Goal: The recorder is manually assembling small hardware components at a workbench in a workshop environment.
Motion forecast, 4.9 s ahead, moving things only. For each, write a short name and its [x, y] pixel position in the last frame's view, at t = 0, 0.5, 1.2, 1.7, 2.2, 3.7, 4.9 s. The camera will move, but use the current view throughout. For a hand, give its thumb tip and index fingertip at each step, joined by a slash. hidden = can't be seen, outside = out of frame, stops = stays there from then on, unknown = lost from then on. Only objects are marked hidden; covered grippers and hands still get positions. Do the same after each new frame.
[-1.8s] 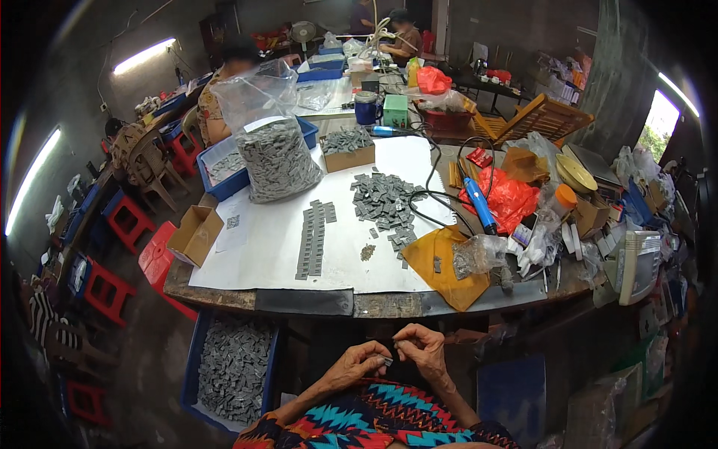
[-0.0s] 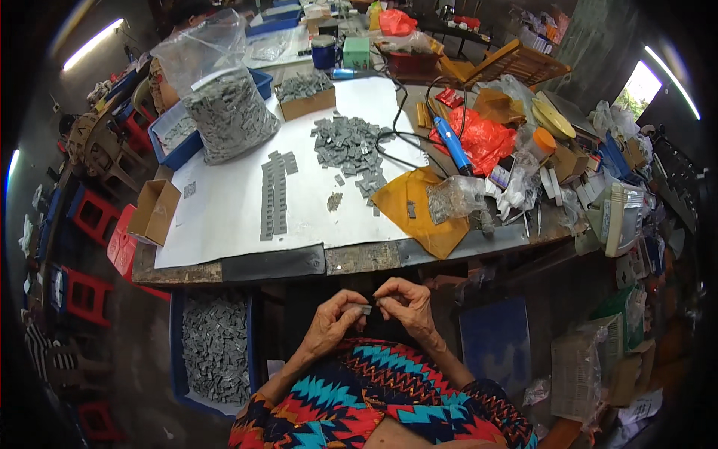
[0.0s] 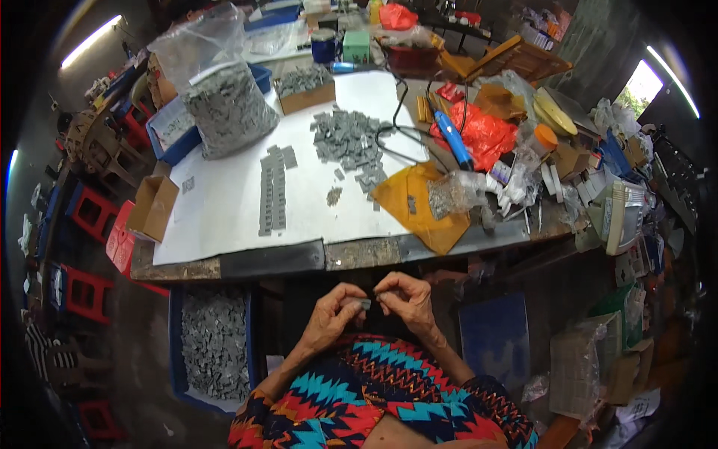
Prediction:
small grey rectangular plate: [365, 303] [358, 285] [355, 288] [358, 291] [360, 293] [346, 255] [310, 183]
left hand: [359, 304]/[362, 298] [349, 280]/[354, 280] [347, 281]/[353, 283] [349, 284]/[355, 287] [352, 286]/[359, 291] [339, 260]/[339, 248] [307, 186]/[304, 180]
right hand: [381, 295]/[378, 293] [376, 278]/[371, 273] [366, 287]/[364, 281] [364, 289]/[364, 285] [364, 291]/[364, 290] [354, 251]/[352, 249] [377, 303]/[375, 299]

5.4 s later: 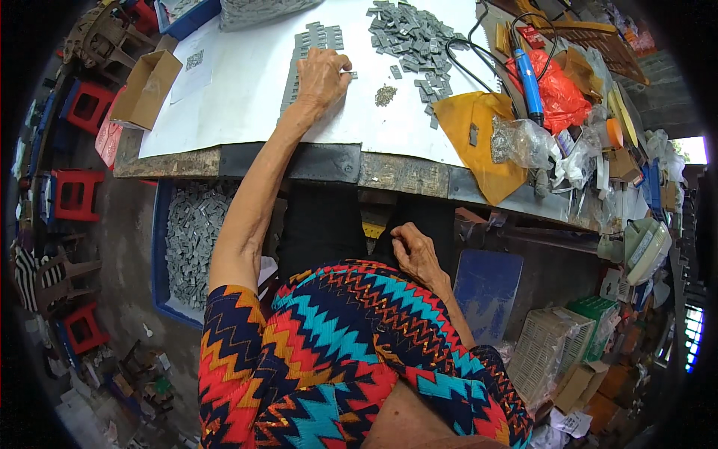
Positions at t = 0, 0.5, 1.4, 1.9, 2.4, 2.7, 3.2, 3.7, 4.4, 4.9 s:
small grey rectangular plate: [352, 75] [345, 61] [340, 53] stops
small grey rectangular plate: [396, 72] [396, 72] [396, 72] [396, 72] [406, 83] [414, 91] [429, 109] [412, 192] [403, 227] [401, 223]
left hand: [347, 77]/[347, 69] [338, 62]/[338, 57] [333, 56]/[334, 51] [349, 56]/[349, 54] [393, 79]/[389, 67] [398, 74]/[398, 66] [419, 104]/[419, 99] [405, 190]/[411, 182] [397, 224]/[402, 218] [396, 218]/[398, 217]

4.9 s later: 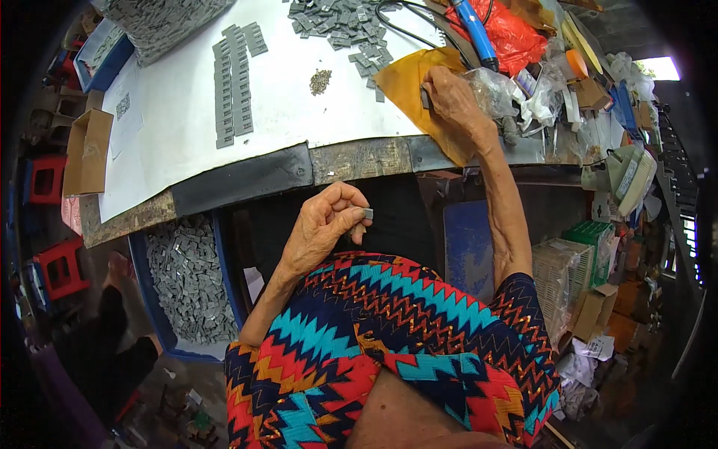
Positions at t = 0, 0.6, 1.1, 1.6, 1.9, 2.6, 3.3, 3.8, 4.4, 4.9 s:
small grey rectangular plate: [368, 213] [366, 214] [362, 218] [362, 216] [362, 215] [361, 213] [366, 159] [377, 158] [374, 153] [385, 166]
right hand: [429, 82]/[434, 80] [433, 80]/[441, 80] [430, 75]/[437, 75] [432, 81]/[439, 81] [432, 79]/[439, 79] [436, 81]/[441, 79] [420, 127]/[414, 120] [390, 155]/[384, 150] [400, 155]/[395, 149] [401, 162]/[393, 155]

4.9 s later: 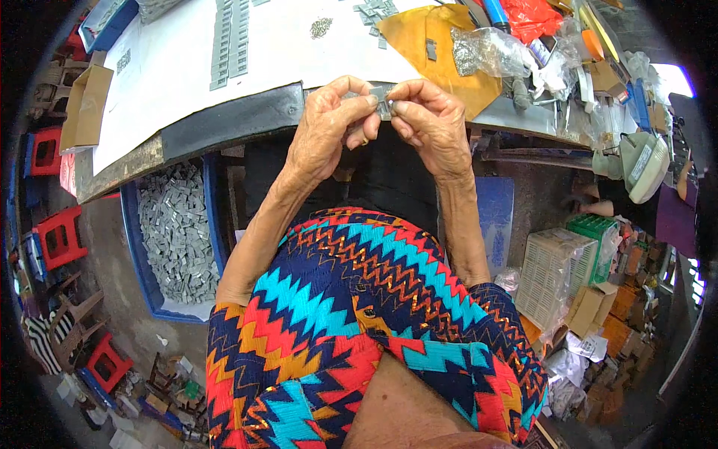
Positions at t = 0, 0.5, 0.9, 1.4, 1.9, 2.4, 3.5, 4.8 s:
small grey rectangular plate: [383, 107] [385, 109] [380, 109] [377, 112] [380, 118] [382, 123] [382, 120] [395, 134]
left hand: [373, 98]/[375, 101] [376, 95]/[386, 100] [368, 99]/[374, 101] [367, 102]/[373, 107] [373, 107]/[380, 113] [376, 110]/[383, 117] [373, 108]/[380, 112] [386, 138]/[389, 123]
right hand: [400, 102]/[392, 95] [394, 110]/[386, 103] [396, 107]/[392, 101] [386, 111]/[386, 105] [388, 114]/[387, 113] [391, 119]/[389, 120] [394, 114]/[389, 117] [403, 126]/[404, 135]

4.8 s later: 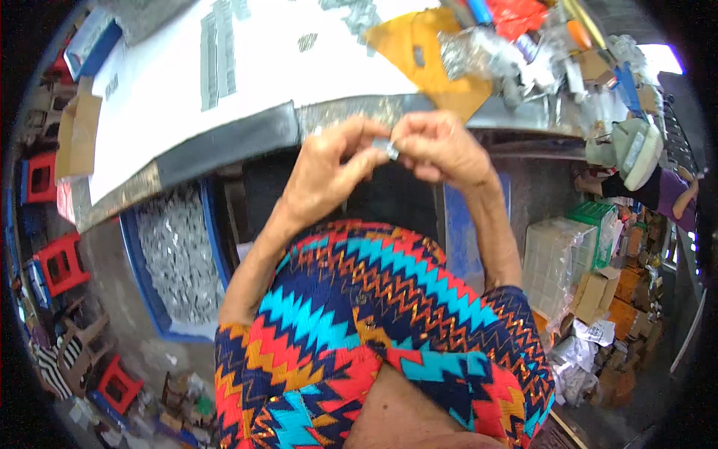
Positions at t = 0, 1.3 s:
small grey rectangular plate: [390, 149] [390, 133]
right hand: [397, 141]/[399, 150] [399, 131]/[398, 135]

